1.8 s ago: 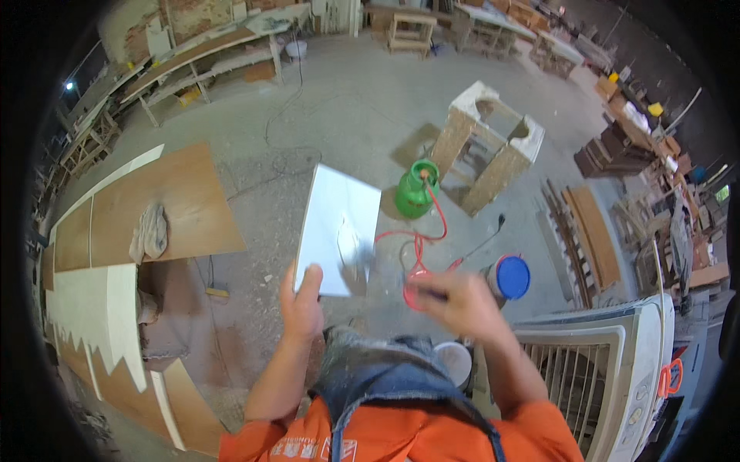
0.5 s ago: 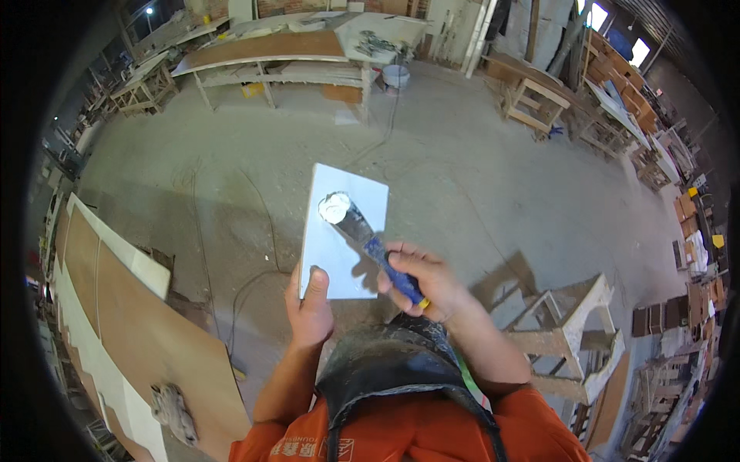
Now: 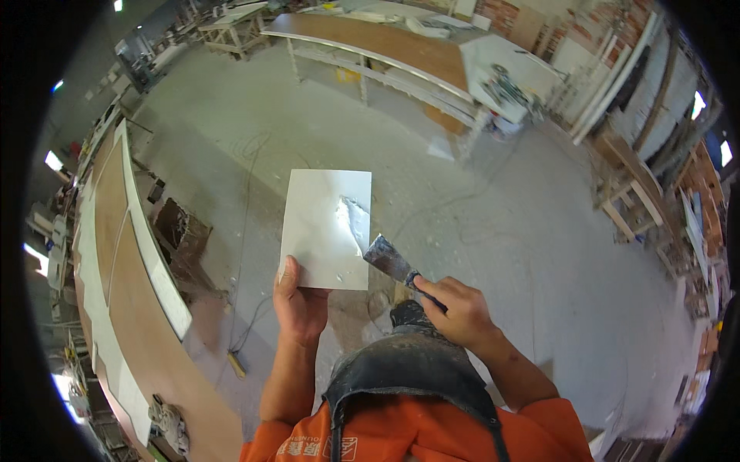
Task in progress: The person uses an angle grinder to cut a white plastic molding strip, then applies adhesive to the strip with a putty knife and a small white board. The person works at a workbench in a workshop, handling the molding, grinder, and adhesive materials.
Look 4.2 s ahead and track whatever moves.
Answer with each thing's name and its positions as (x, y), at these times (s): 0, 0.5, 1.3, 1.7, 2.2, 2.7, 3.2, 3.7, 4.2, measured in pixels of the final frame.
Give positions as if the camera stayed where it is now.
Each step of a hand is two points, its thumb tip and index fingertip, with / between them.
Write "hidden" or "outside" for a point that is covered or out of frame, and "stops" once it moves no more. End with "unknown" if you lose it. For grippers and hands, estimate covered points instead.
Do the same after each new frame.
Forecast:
small white board: (327, 229) (309, 99) (340, 28) (352, 12) (360, 1) (363, 3) (360, 6) (359, 2) outside
putty knife with blue handle: (407, 275) (369, 126) (355, 34) (363, 7) outside (353, 8) (360, 5) (350, 14) (346, 18)
left hand: (285, 257)/(306, 239) (277, 109)/(295, 104) (322, 29)/(326, 34) (335, 14)/(338, 17) outside/(350, 3) (346, 2)/(354, 4) (345, 4)/(353, 7) outside/(356, 3) outside
right hand: (428, 299)/(419, 280) (383, 124)/(371, 129) (363, 36)/(362, 33) (365, 12)/(366, 10) (351, 4)/(355, 2) (349, 8)/(351, 12) (356, 5)/(361, 7) (342, 17)/(348, 14) (338, 18)/(345, 21)

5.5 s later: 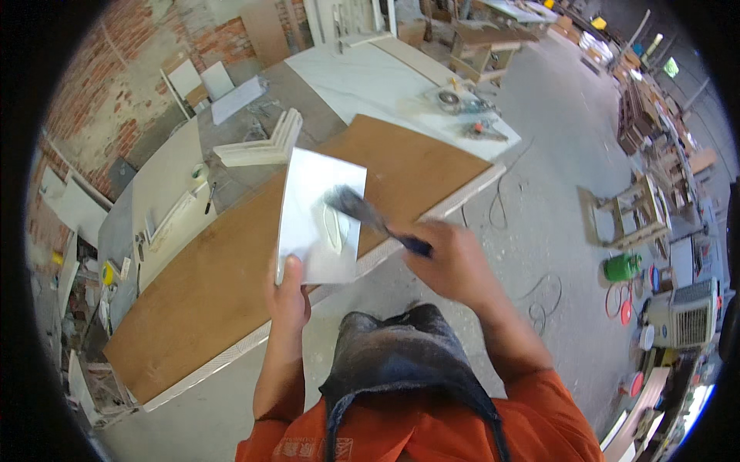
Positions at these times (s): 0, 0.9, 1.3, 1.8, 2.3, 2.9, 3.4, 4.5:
small white board: (321, 217) (332, 204) (326, 225) (280, 225) (273, 212) (288, 230) (317, 257) (308, 230)
putty knife with blue handle: (384, 228) (392, 210) (377, 212) (383, 266) (386, 289) (371, 277) (376, 267) (388, 265)
left hand: (290, 258)/(289, 240) (292, 242)/(296, 221) (289, 258)/(296, 241) (242, 259)/(265, 236) (244, 257)/(257, 236) (270, 284)/(267, 261) (270, 266)/(281, 253) (256, 250)/(276, 238)
right hand: (416, 276)/(400, 252) (412, 231)/(395, 221) (392, 230)/(382, 217) (402, 285)/(392, 266) (402, 299)/(386, 292) (391, 286)/(379, 280) (403, 273)/(389, 255) (413, 288)/(406, 269)

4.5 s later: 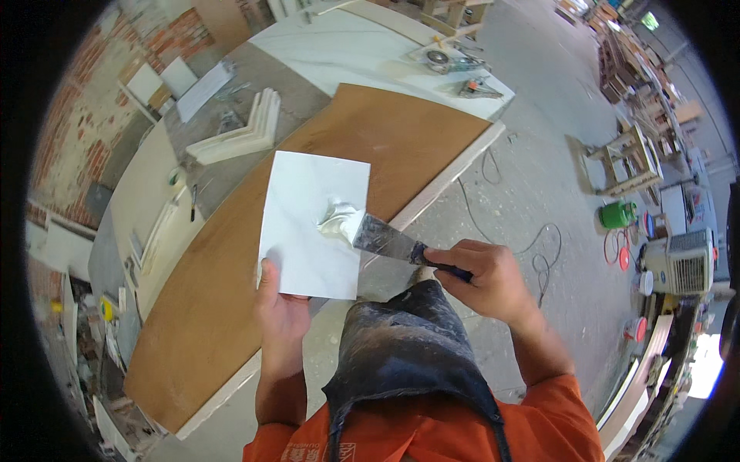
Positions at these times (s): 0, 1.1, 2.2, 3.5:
small white board: (313, 224) (383, 167) (338, 211) (315, 228)
putty knife with blue handle: (415, 252) (489, 159) (406, 250) (462, 196)
left hand: (260, 262)/(277, 240) (363, 160)/(358, 162) (291, 230)/(302, 212) (277, 234)/(285, 223)
right hand: (446, 272)/(435, 254) (488, 161)/(488, 160) (428, 272)/(423, 253) (459, 205)/(464, 202)

